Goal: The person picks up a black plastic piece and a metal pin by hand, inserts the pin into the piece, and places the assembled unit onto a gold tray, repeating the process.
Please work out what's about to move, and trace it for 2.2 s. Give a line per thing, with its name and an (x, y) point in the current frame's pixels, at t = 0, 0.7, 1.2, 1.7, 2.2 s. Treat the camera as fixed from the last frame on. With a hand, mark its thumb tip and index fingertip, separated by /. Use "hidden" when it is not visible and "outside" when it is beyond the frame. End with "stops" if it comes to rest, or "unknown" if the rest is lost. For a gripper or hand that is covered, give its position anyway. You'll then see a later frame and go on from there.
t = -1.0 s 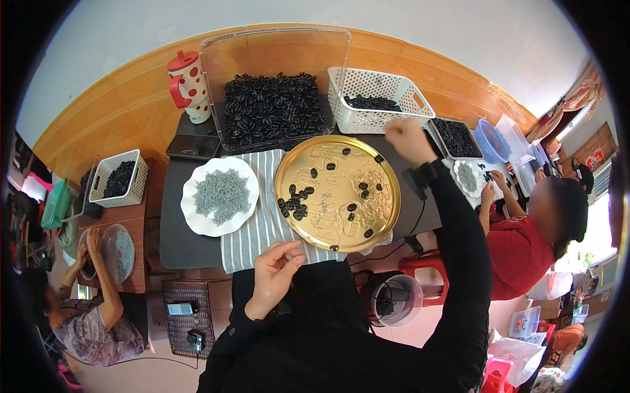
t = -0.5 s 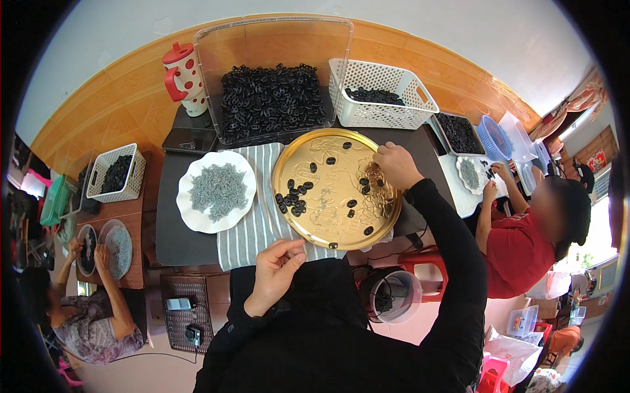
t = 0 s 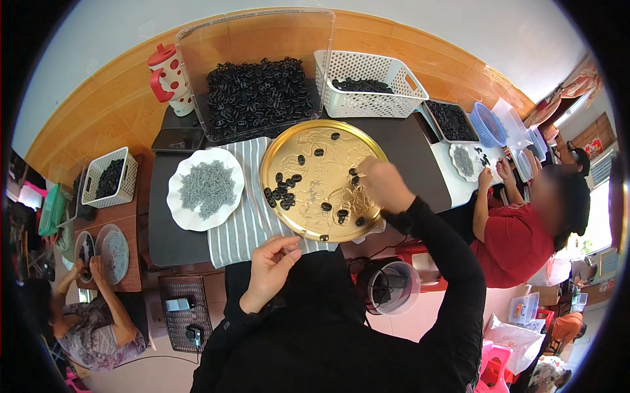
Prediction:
black oval plastic piece: hidden hidden hidden (333, 220) (315, 224)
left hand: (298, 254)/(300, 240) (296, 242)/(298, 232) (299, 218)/(300, 212) (304, 220)/(303, 219) (309, 232)/(306, 225)
right hand: (364, 180)/(361, 174) (371, 172)/(373, 167) (354, 202)/(351, 197) (338, 221)/(336, 218) (321, 228)/(322, 221)

